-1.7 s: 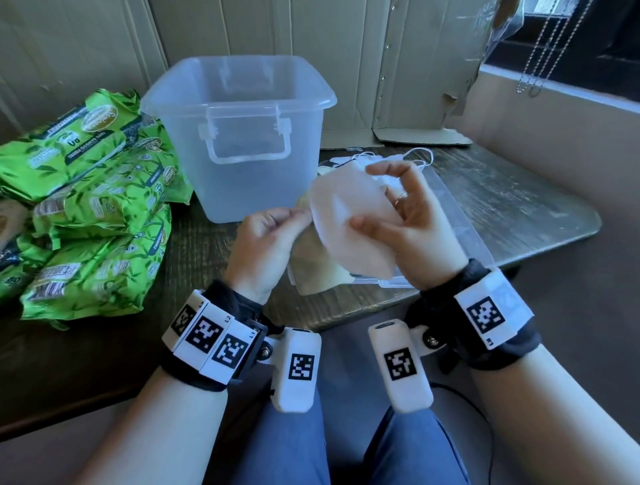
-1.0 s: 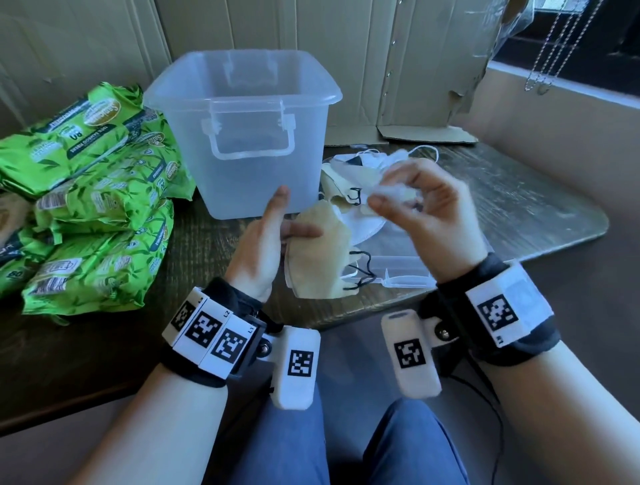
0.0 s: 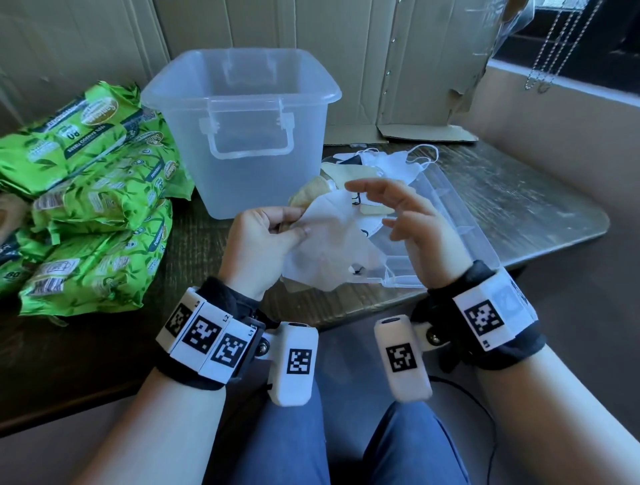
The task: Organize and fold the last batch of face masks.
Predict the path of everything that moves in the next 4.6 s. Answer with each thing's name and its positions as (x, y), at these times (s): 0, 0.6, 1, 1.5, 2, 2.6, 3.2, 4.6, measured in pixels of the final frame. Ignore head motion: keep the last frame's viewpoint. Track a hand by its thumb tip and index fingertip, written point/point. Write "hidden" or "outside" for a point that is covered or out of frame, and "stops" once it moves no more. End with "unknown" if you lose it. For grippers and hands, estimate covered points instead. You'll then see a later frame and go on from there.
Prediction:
stack of folded face masks: (315, 240) (325, 254) (327, 258) (328, 262) (330, 255) (331, 254) (333, 210) (312, 247)
pale pink face mask: (330, 243) (330, 250) (332, 253) (329, 244) (335, 250) (334, 249) (335, 210) (313, 245)
left hand: (310, 228)/(316, 213) (336, 237)/(334, 230) (330, 243)/(319, 215) (324, 234)/(313, 202) (335, 244)/(336, 212) (324, 227)/(327, 194) (304, 203)/(300, 195) (291, 234)/(310, 217)
right hand: (387, 231)/(347, 191) (336, 235)/(344, 201) (331, 231)/(333, 200) (330, 218)/(327, 205) (344, 215)/(354, 225) (342, 219)/(358, 234) (341, 213)/(340, 189) (358, 227)/(358, 199)

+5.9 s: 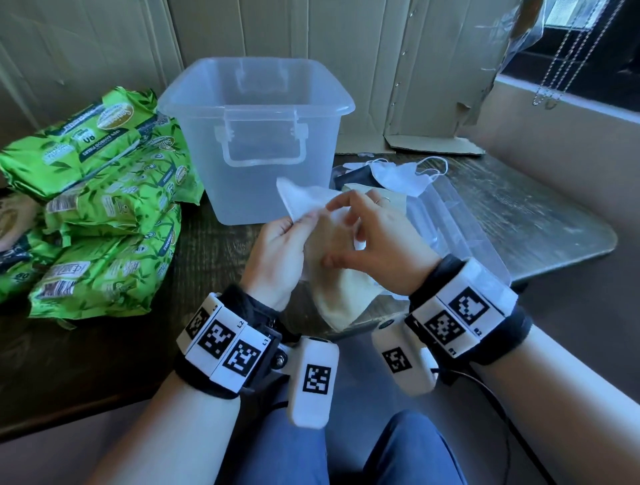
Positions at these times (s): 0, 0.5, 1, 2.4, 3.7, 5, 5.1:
stack of folded face masks: (310, 215) (304, 202) (302, 220) (299, 208) (306, 200) (316, 209) (309, 208)
pale pink face mask: (303, 200) (301, 189) (297, 200) (286, 190) (296, 187) (311, 193) (304, 193)
beige face mask: (340, 270) (348, 229) (349, 216) (313, 218) (330, 195) hidden hidden
pale pink face mask: hidden hidden hidden (342, 223) (338, 263) (339, 240) (354, 239)
left hand: (311, 211)/(333, 222) (308, 206)/(326, 215) (314, 228)/(310, 166) (324, 220)/(313, 241) (328, 233)/(338, 224) (332, 238)/(336, 223) (327, 229)/(330, 217)
right hand: (322, 259)/(325, 213) (361, 206)/(384, 213) (350, 185)/(374, 185) (331, 220)/(338, 171) (333, 246)/(364, 235) (338, 235)/(343, 230) (354, 221)/(362, 220)

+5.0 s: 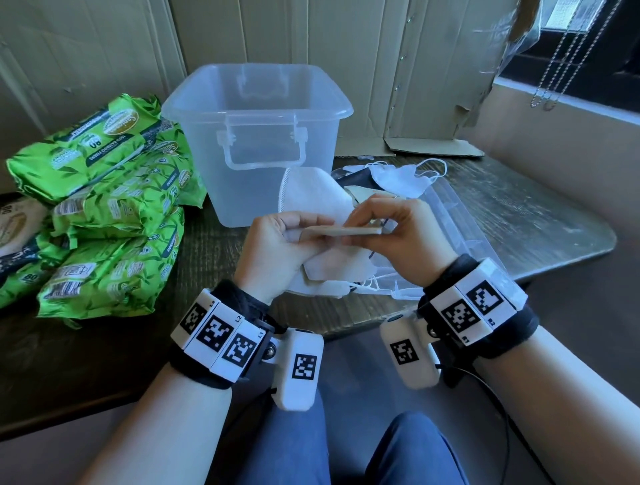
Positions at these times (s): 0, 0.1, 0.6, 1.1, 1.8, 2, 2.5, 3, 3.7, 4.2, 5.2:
stack of folded face masks: (315, 210) (308, 209) (315, 224) (327, 213) (317, 224) (310, 218) (319, 204) (332, 214) (337, 201) (342, 222) (354, 217)
pale pink face mask: (310, 195) (303, 194) (313, 199) (337, 180) (320, 212) (309, 205) (303, 171) (312, 169) (305, 155) hidden hidden
pale pink face mask: (338, 240) (352, 239) (358, 229) (368, 218) (346, 279) (348, 261) (336, 224) (342, 221) (344, 204) (343, 219) (356, 209)
left hand: (331, 239)/(335, 224) (326, 230)/(329, 218) (327, 238)/(344, 243) (342, 274)/(335, 224) (322, 216)/(329, 231) (312, 222)/(320, 220) (302, 216)/(313, 196) (326, 217)/(328, 193) (309, 197)/(312, 195) (341, 220)/(339, 228) (339, 216)/(308, 161)
right hand: (336, 235)/(341, 230) (352, 221)/(360, 221) (355, 206)/(352, 198) (368, 192)/(368, 188) (332, 252)/(320, 241) (343, 232)/(334, 229) (335, 201)/(356, 144) (342, 202)/(344, 192) (365, 171)/(377, 180) (351, 189)/(360, 169) (358, 216)/(359, 202)

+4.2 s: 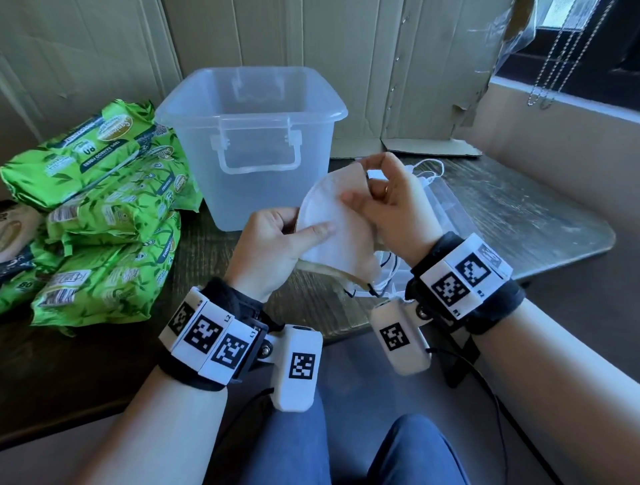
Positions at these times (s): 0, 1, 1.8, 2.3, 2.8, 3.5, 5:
stack of folded face masks: (337, 225) (349, 220) (322, 234) (302, 235) (308, 228) (309, 220) (308, 217)
pale pink face mask: (338, 222) (351, 212) (321, 228) (301, 228) (308, 222) hidden hidden
black face mask: (350, 181) (350, 181) (350, 181) (333, 186) (387, 150) (332, 196) (359, 171)
beige face mask: (362, 200) (362, 200) (362, 200) (340, 207) (355, 171) (300, 189) (290, 178)
left hand: (336, 223)/(334, 232) (334, 219)/(302, 164) (312, 232)/(321, 210) (293, 234)/(300, 213) (304, 223)/(312, 206) (334, 201)/(324, 198) (312, 218)/(323, 213)
right hand: (346, 192)/(354, 172) (354, 219)/(355, 204) (367, 197)/(367, 181) (353, 213)/(341, 188) (382, 146)/(389, 142) (331, 184)/(325, 200) (352, 182)/(358, 163)

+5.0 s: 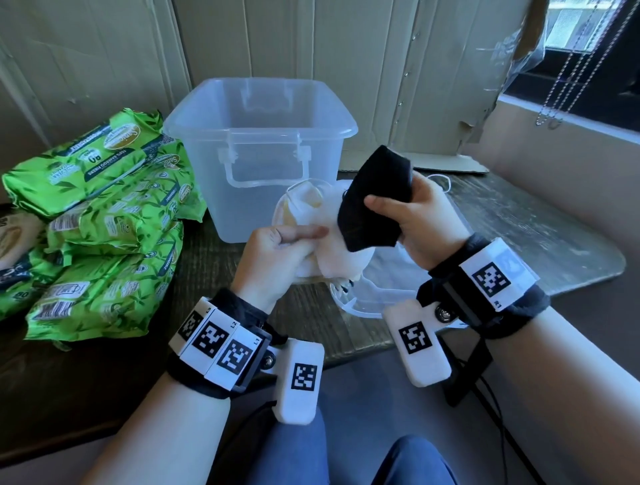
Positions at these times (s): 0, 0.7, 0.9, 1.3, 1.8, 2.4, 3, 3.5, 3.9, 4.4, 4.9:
stack of folded face masks: (315, 235) (310, 229) (316, 229) (327, 262) (322, 279) (305, 256) (312, 241) (320, 238) (318, 241) (324, 229) (325, 230)
black face mask: (375, 200) (351, 251) (353, 261) (365, 175) (342, 252) (339, 241) (405, 239) (360, 254) (347, 254) (348, 266) (345, 267)
beige face mask: (303, 205) (311, 209) (319, 209) hidden hidden hidden (318, 238) (327, 238) (319, 231) hidden hidden
left hand: (319, 235)/(330, 231) (329, 254)/(328, 241) (333, 256)/(331, 243) (299, 212)/(327, 228) (324, 251)/(322, 261) (314, 239)/(302, 246) (308, 247)/(318, 233) (356, 246)/(350, 232) (328, 250)/(347, 248) (334, 246)/(340, 251) (330, 243)/(332, 223)
right hand: (362, 201)/(367, 181) (362, 217)/(366, 198) (347, 247)/(354, 231) (383, 174)/(399, 165) (375, 267)/(367, 275) (320, 276)/(326, 250) (409, 184)/(408, 179) (346, 228)/(349, 200) (336, 241)/(345, 210) (346, 231)/(366, 221) (347, 228)/(374, 224)

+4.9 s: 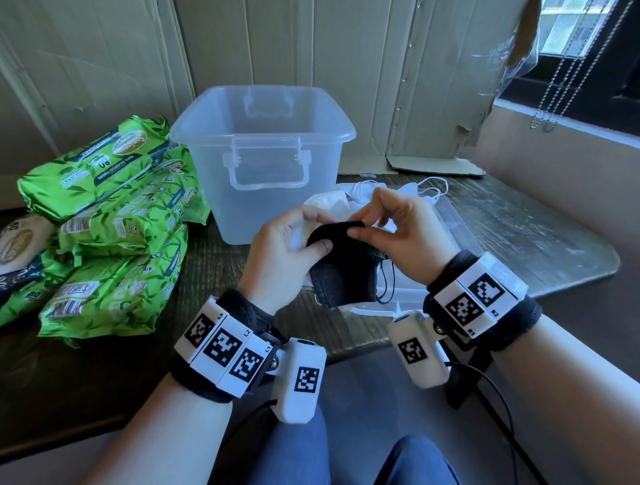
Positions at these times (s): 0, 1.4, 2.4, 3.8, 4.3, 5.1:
stack of folded face masks: (325, 230) (320, 255) (343, 242) (319, 247) (302, 248) (304, 250)
black face mask: (345, 265) (358, 275) (343, 237) (318, 237) (301, 242) (304, 243)
white face mask: hidden hidden hidden (394, 205) (369, 216) (365, 202)
left hand: (331, 242)/(332, 223) (352, 256)/(346, 220) (334, 229)/(345, 210) (305, 222)/(316, 214) (291, 227)/(300, 216) (292, 230)/(302, 219)
right hand: (346, 228)/(372, 223) (341, 240)/(344, 212) (348, 218)/(363, 196) (388, 203)/(394, 197) (359, 221)/(382, 212) (374, 210)/(382, 200)

